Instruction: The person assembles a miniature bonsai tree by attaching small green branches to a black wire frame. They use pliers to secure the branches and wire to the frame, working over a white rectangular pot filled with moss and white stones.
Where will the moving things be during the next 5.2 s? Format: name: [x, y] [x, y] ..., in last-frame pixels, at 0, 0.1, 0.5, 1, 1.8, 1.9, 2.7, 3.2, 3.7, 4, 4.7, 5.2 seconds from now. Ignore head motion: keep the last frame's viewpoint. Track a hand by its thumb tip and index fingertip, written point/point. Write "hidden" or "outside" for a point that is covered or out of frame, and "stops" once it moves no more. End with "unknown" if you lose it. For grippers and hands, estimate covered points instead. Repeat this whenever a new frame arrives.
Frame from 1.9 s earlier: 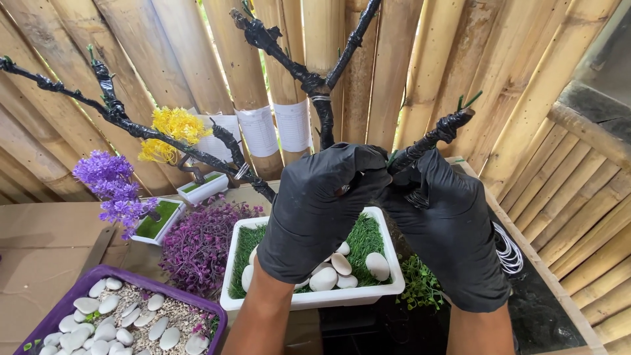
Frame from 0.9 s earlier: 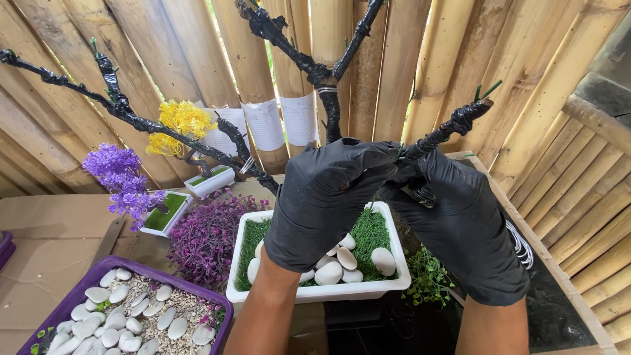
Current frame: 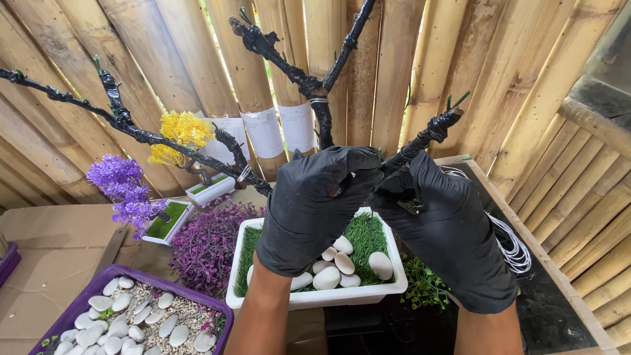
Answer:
thin green plastic stem: [380, 159] [380, 160] [380, 162] [397, 185] [384, 171] [385, 171] [384, 165] [386, 164] [388, 165] [388, 166] [380, 187] [381, 185]
left hand: [371, 175]/[373, 161] [372, 174]/[373, 163] [371, 176]/[370, 167] [385, 189]/[385, 185] [371, 170]/[370, 176] [372, 171]/[372, 174] [374, 169]/[379, 160] [377, 168]/[379, 165] [380, 170]/[377, 166] [380, 170]/[377, 168] [357, 184]/[349, 198] [347, 181]/[348, 199]
right hand: [373, 192]/[384, 177] [365, 193]/[378, 162] [363, 195]/[374, 167] [377, 202]/[385, 183] [383, 190]/[381, 186] [380, 190]/[380, 188] [381, 188]/[376, 181] [379, 186]/[376, 178] [380, 189]/[386, 174] [379, 189]/[380, 180] [380, 190]/[386, 186] [381, 187]/[384, 179]

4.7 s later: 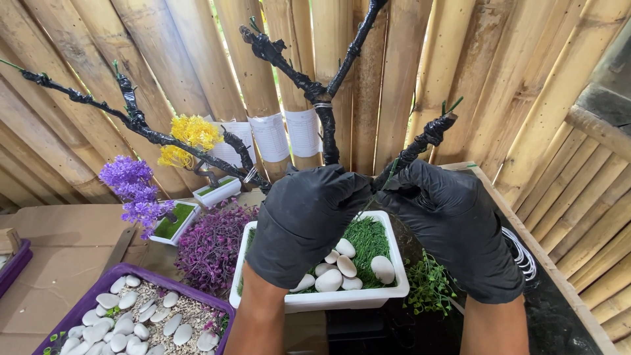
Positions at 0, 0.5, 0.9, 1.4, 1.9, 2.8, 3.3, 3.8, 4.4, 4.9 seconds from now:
thin green plastic stem: [381, 189] [383, 189] [392, 182] [386, 166] [384, 170] [392, 180] [394, 171] [389, 180] [388, 175] [388, 173]
left hand: [358, 186]/[350, 200] [348, 183]/[349, 201] [376, 183]/[377, 170] [383, 176]/[381, 170] [377, 175]/[381, 169] [374, 187]/[372, 191] [377, 181]/[377, 177] [371, 190]/[367, 192] [374, 181]/[378, 168] [373, 184]/[390, 167]
right hand: [381, 192]/[386, 189] [382, 189]/[385, 181] [382, 189]/[385, 173] [380, 192]/[377, 167] [375, 194]/[375, 177] [384, 206]/[386, 191] [397, 177]/[410, 165] [370, 211]/[364, 193] [378, 202]/[374, 187] [369, 201]/[370, 184]

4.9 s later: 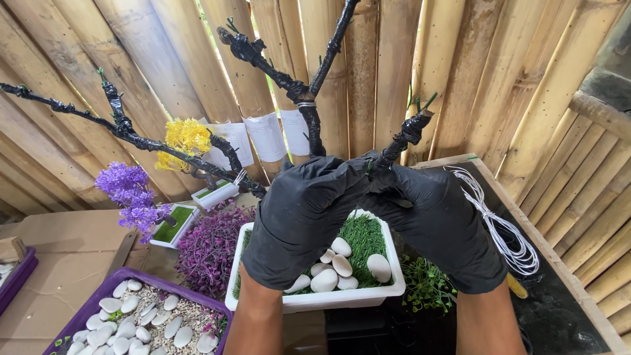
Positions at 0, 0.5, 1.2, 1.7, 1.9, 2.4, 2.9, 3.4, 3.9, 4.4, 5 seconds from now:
thin green plastic stem: [369, 173] [373, 177] [416, 178] [442, 288] [376, 338] [373, 344] [371, 333] stops
thin black tie wire: hidden hidden hidden hidden hidden hidden hidden [342, 183] [357, 182] hidden hidden
left hand: [360, 183]/[377, 165] [368, 190]/[377, 158] [345, 193]/[368, 163] [356, 202]/[355, 159] [359, 204]/[358, 161] [359, 204]/[365, 161] [341, 192]/[351, 148] [330, 185]/[340, 173] [355, 186]/[362, 171] [351, 190]/[352, 180] [357, 186]/[351, 185]
right hand: [359, 200]/[359, 183] [363, 196]/[359, 180] [415, 183]/[410, 182] [437, 283]/[434, 283] [380, 341]/[385, 346] [386, 338]/[388, 330] [389, 340]/[385, 325] [358, 187]/[352, 172] [366, 183]/[353, 173] [373, 175]/[357, 172] [371, 187]/[363, 177]

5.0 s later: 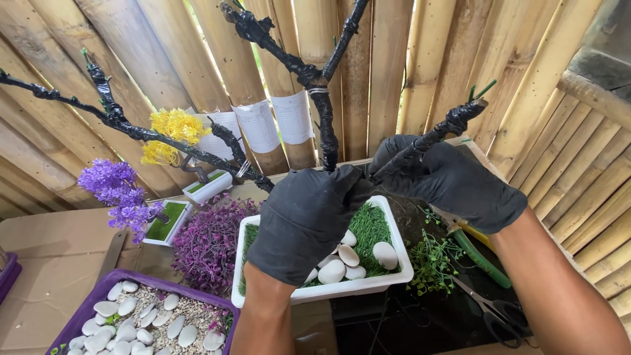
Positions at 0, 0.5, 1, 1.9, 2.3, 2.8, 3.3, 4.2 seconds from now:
left hand: [367, 183]/[359, 182] [368, 181]/[354, 183] [360, 186]/[355, 179] [354, 182]/[353, 183] [355, 181]/[351, 185] [356, 185]/[349, 188] [354, 194]/[368, 176] [353, 184]/[351, 191]
right hand: [380, 184]/[371, 173] [388, 194]/[381, 182] [396, 200]/[390, 184] [385, 188]/[390, 183] [387, 177]/[384, 170] [383, 175]/[385, 148] [372, 184]/[378, 178] [383, 191]/[377, 168]

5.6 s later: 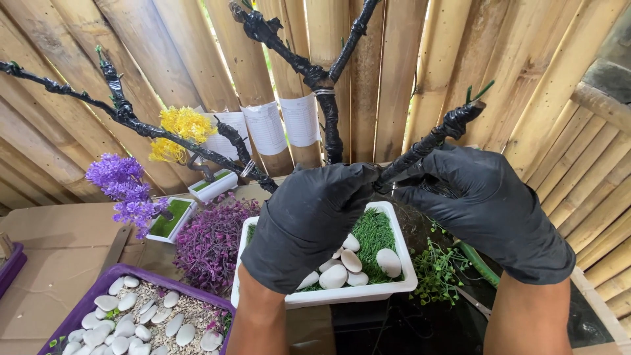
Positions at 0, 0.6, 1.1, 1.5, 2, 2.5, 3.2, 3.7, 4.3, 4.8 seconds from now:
thin black tie wire: [386, 183] [387, 186] [400, 192] [396, 185] hidden hidden hidden hidden hidden [398, 177]
left hand: [359, 187]/[379, 175] [379, 196]/[367, 196] [387, 191]/[373, 201] [385, 195]/[376, 183] [383, 195]/[375, 178] [356, 185]/[359, 184] [361, 160]/[377, 162] [369, 191]/[368, 178] [380, 185]/[361, 166] [373, 190]/[369, 173]
right hand: [398, 194]/[389, 171] [402, 188]/[394, 171] [410, 173]/[400, 168] [406, 178]/[387, 160] [388, 173]/[375, 165] [392, 170]/[378, 165] [392, 180]/[379, 167] [393, 165]/[375, 143] [382, 152]/[379, 148] [415, 175]/[404, 169]

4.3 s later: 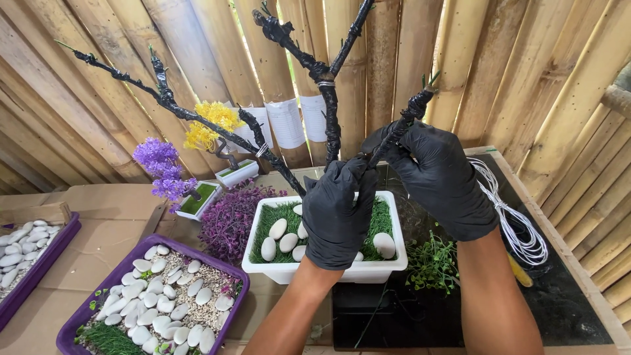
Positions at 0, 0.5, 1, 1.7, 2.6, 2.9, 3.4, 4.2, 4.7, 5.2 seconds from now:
thin black tie wire: hidden [385, 163] [385, 162] [377, 175] [371, 174] [374, 176] [371, 181] [372, 177] [375, 178] [381, 165]
left hand: [376, 173]/[358, 155] [366, 176]/[363, 160] [367, 177]/[364, 158] [362, 177]/[362, 161] [362, 179]/[359, 164] [364, 180]/[360, 173] [360, 185]/[358, 171] [344, 182]/[354, 178] [359, 180]/[364, 162] [358, 186]/[359, 156]
right hand: [372, 141]/[370, 137] [396, 159]/[386, 154] [391, 159]/[388, 156] [393, 177]/[391, 171] [382, 183]/[382, 172] [382, 181]/[387, 173] [379, 188]/[381, 180] [391, 179]/[385, 178] [388, 180]/[392, 177] [391, 174]/[383, 162]

